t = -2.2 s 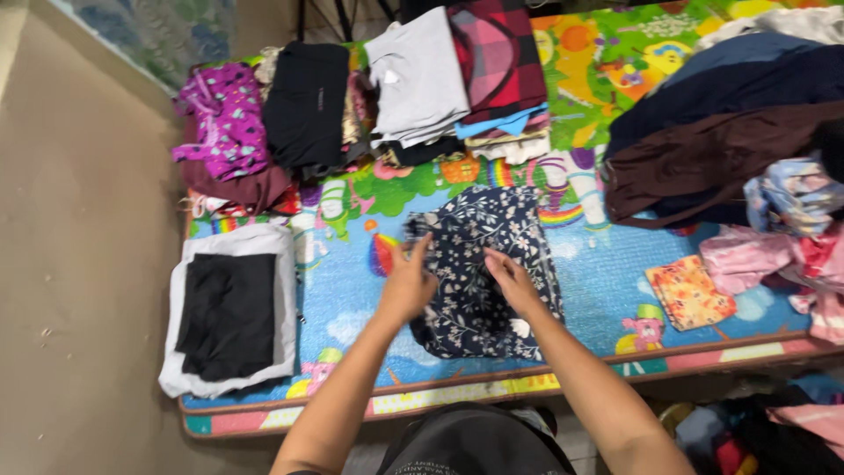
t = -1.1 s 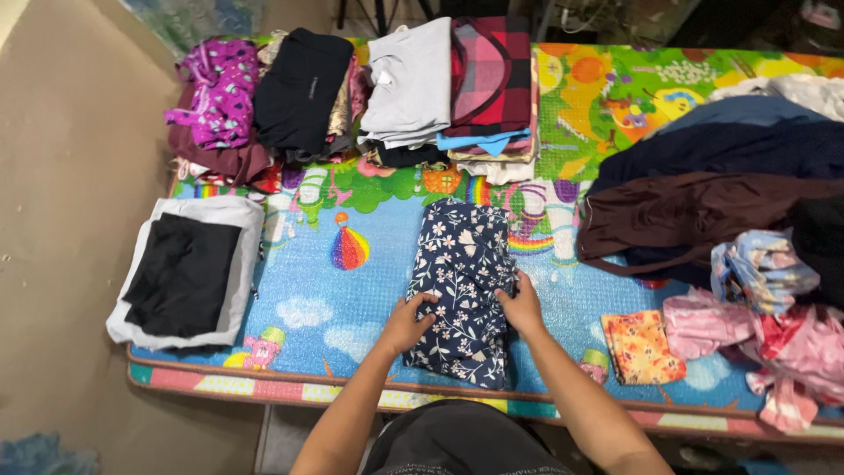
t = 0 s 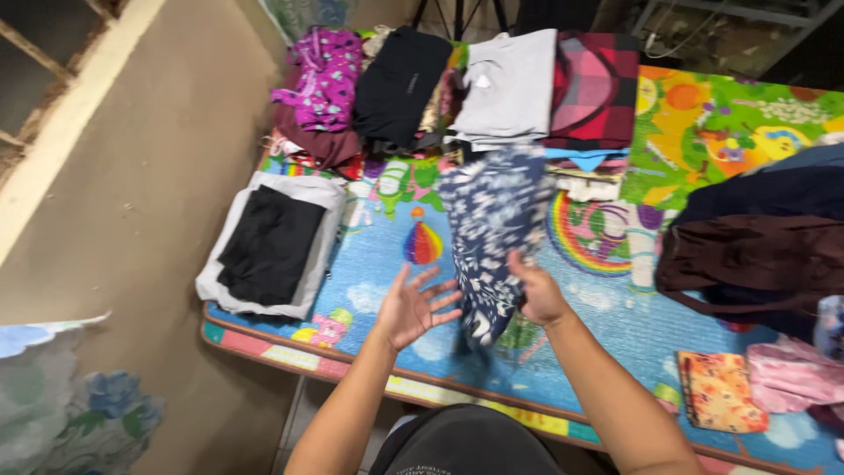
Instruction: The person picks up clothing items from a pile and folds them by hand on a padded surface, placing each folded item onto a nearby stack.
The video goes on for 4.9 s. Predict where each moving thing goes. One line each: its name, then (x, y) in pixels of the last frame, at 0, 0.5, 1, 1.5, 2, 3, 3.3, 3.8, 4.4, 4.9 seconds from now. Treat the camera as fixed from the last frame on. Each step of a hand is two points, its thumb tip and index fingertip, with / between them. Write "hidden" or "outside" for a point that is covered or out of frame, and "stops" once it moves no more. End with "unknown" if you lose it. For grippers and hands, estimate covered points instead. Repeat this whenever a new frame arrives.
navy floral garment: (493, 240) (342, 284) (259, 217) (267, 240) (255, 236) (249, 233) (256, 234) (272, 219) stops
left hand: (405, 266)/(439, 270) (306, 273)/(337, 260) (244, 222)/(267, 204) (284, 288)/(283, 284) (199, 275)/(181, 283) (224, 275)/(207, 255) (273, 257)/(239, 207) (291, 271)/(271, 245) (426, 285)/(430, 268) (557, 312)/(566, 302)
right hand: (506, 256)/(483, 252) (392, 278)/(409, 248) (370, 298)/(372, 279) (388, 286)/(379, 286) (342, 231)/(333, 243) (301, 235)/(304, 205) (304, 254)/(307, 213) (379, 276)/(386, 246) (540, 280)/(544, 270) (752, 316)/(769, 306)

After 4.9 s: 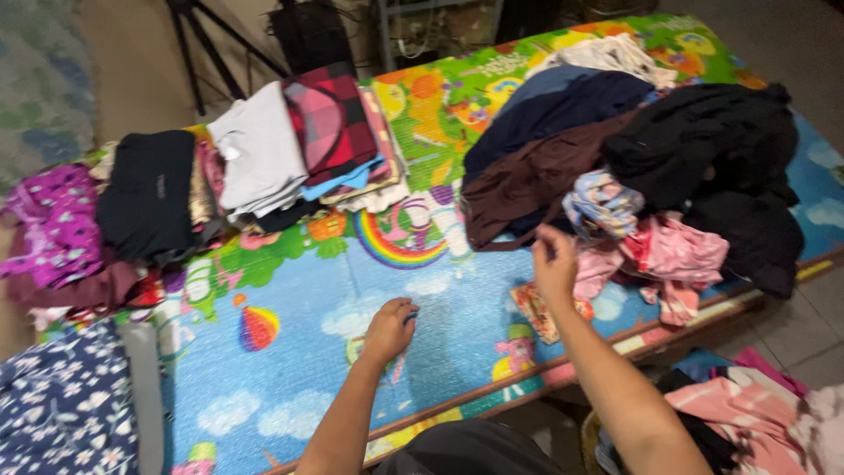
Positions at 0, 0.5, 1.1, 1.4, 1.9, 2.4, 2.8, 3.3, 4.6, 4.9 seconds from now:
black daisy-print top: (692, 139) (692, 139) (703, 149) (691, 162) (659, 207) (406, 256) (386, 286) (380, 295) (373, 308) (370, 300)
plain black garment: (712, 139) (712, 139) (725, 145) (714, 155) (676, 203) (411, 255) (379, 279) (372, 290) (357, 331) (371, 337)
left hand: (412, 322)/(415, 309) (451, 317)/(453, 306) (510, 272)/(509, 259) (571, 241)/(568, 212) (576, 229)/(577, 191) (346, 213)/(329, 200) (293, 334)/(278, 359) (367, 324)/(362, 301) (332, 332)/(327, 320) (381, 345)/(380, 311)
right hand: (538, 244)/(543, 231) (640, 180)/(673, 155) (600, 201)/(599, 188) (567, 241)/(562, 228) (696, 235)/(720, 237) (625, 258)/(636, 238) (486, 293)/(489, 265) (410, 323)/(406, 312) (413, 282)/(413, 266) (381, 340)/(378, 288)

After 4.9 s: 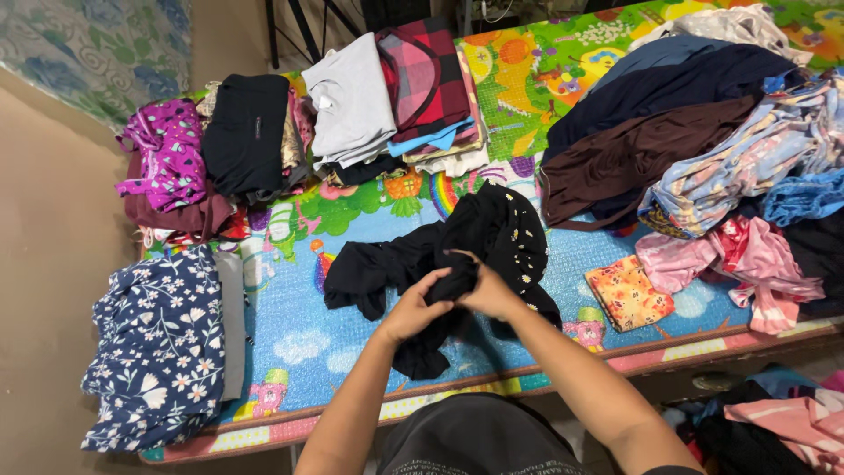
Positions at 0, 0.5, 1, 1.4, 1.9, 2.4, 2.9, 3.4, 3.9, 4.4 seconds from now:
black daisy-print top: (442, 261) (453, 259) (467, 258) (464, 257) (455, 263) (455, 261) (442, 269) (443, 269) (438, 272) (436, 266)
plain black garment: (438, 297) (629, 176) (780, 117) (767, 123) stops
left hand: (450, 306)/(451, 273) (466, 282)/(468, 270) (471, 284)/(471, 266) (466, 287)/(464, 268) (444, 295)/(443, 284) (421, 279)/(420, 276) (330, 295)/(328, 294) (439, 276)/(441, 271) (483, 256)/(477, 252) (486, 248)/(482, 256)
right hand: (449, 301)/(451, 251) (690, 172)/(680, 153) (774, 182)/(831, 171) (563, 232)/(568, 219) (537, 240)/(540, 237) (548, 257)/(567, 240) (523, 279)/(530, 263) (508, 251)/(519, 250) (502, 248)/(506, 251) (503, 261)/(505, 252)

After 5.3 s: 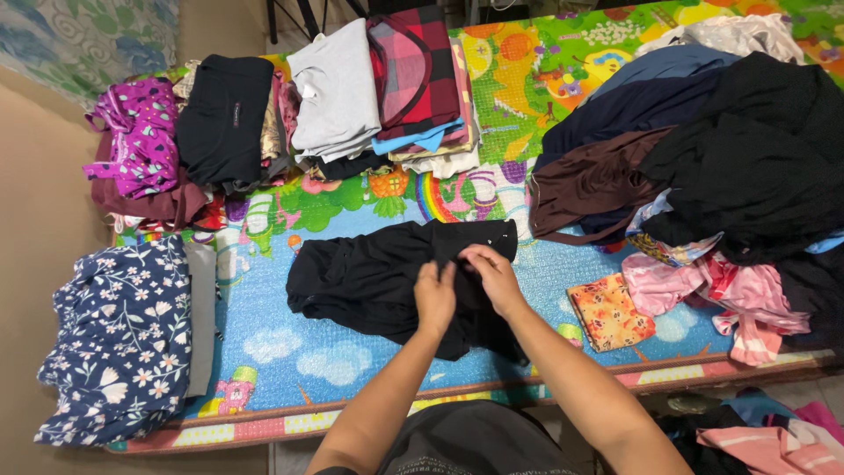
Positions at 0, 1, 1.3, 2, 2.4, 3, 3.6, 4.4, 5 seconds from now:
black daisy-print top: (406, 280) (479, 287) (481, 275) (454, 281) (453, 272) (450, 275) (437, 290) (411, 331) (381, 342)
left hand: (452, 263)/(447, 261) (346, 285)/(351, 277) (403, 276)/(403, 268) (468, 238)/(472, 216) (446, 223)/(446, 195) (347, 241)/(343, 213) (423, 291)/(429, 262) (361, 317)/(369, 285) (377, 319)/(380, 271)
right hand: (473, 258)/(464, 257) (570, 200)/(559, 189) (535, 207)/(523, 197) (454, 249)/(443, 246) (487, 224)/(477, 222) (524, 210)/(513, 212) (452, 230)/(441, 237) (533, 207)/(518, 214) (383, 240)/(377, 225)

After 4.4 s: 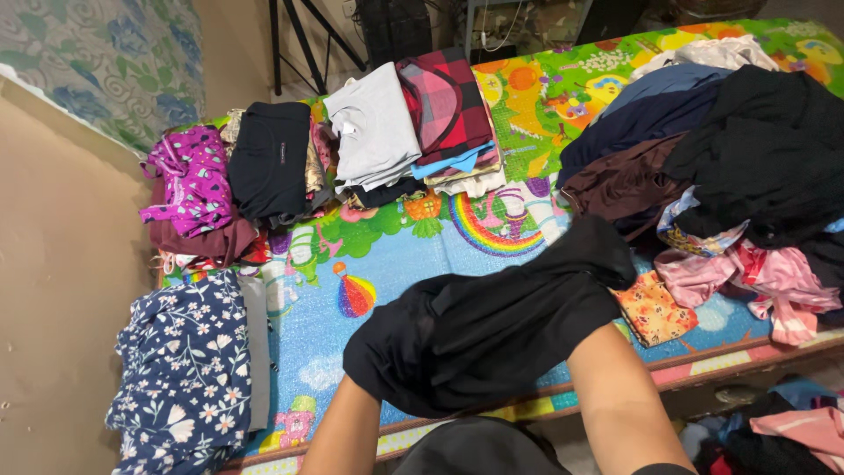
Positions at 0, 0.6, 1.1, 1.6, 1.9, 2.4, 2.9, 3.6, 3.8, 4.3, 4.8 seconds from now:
black daisy-print top: (481, 330) (455, 342) (465, 356) (471, 341) (497, 347) (519, 339) (558, 334) (535, 338) (498, 307) (497, 293) (523, 280)
left hand: (439, 317)/(440, 288) (451, 320)/(451, 273) (478, 369)/(488, 344) (447, 274)/(449, 264) (451, 242)/(454, 240) (440, 211)/(446, 208) (508, 267)/(500, 255) (346, 264)/(304, 242) (302, 287)/(262, 284) (262, 312)/(248, 306) (490, 304)/(484, 293)
right hand: (580, 206)/(567, 214) (447, 246)/(437, 234) (492, 238)/(464, 228) (435, 287)/(433, 270) (458, 299)/(445, 292) (505, 291)/(490, 278) (512, 280)/(494, 271) (560, 305)/(535, 303) (550, 275)/(534, 270) (647, 215)/(621, 208) (648, 203)/(605, 194)

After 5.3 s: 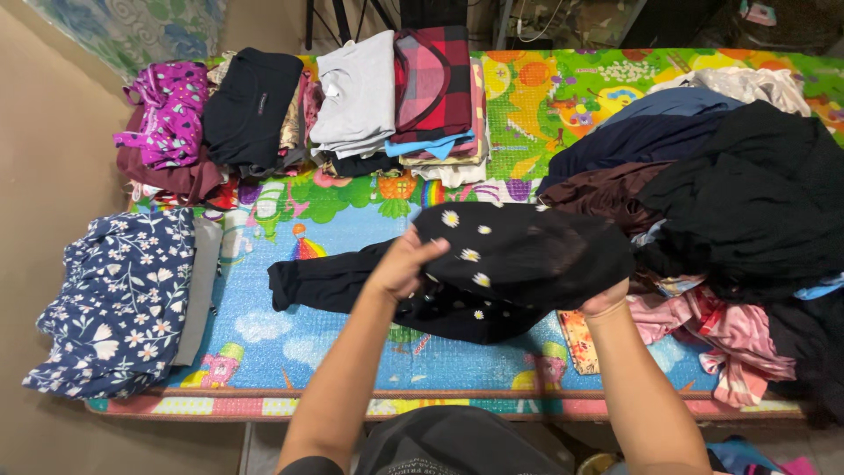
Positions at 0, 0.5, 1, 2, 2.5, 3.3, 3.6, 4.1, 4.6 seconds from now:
black daisy-print top: (481, 270) (438, 265) (442, 281) (484, 269) (445, 270) (448, 290) stops
left hand: (441, 242)/(442, 222) (353, 209)/(347, 186) (393, 228)/(389, 216) (422, 261)/(414, 237) (342, 201)/(331, 209) (407, 254)/(425, 229) (434, 275)/(434, 246) (378, 286)/(379, 264) (442, 270)/(433, 252)
right hand: (610, 231)/(572, 216) (654, 216)/(637, 203) (558, 234)/(567, 219) (597, 193)/(594, 191) (550, 246)/(550, 223) (461, 256)/(465, 227) (456, 251)/(448, 241) (518, 249)/(489, 240) (504, 254)/(484, 244)

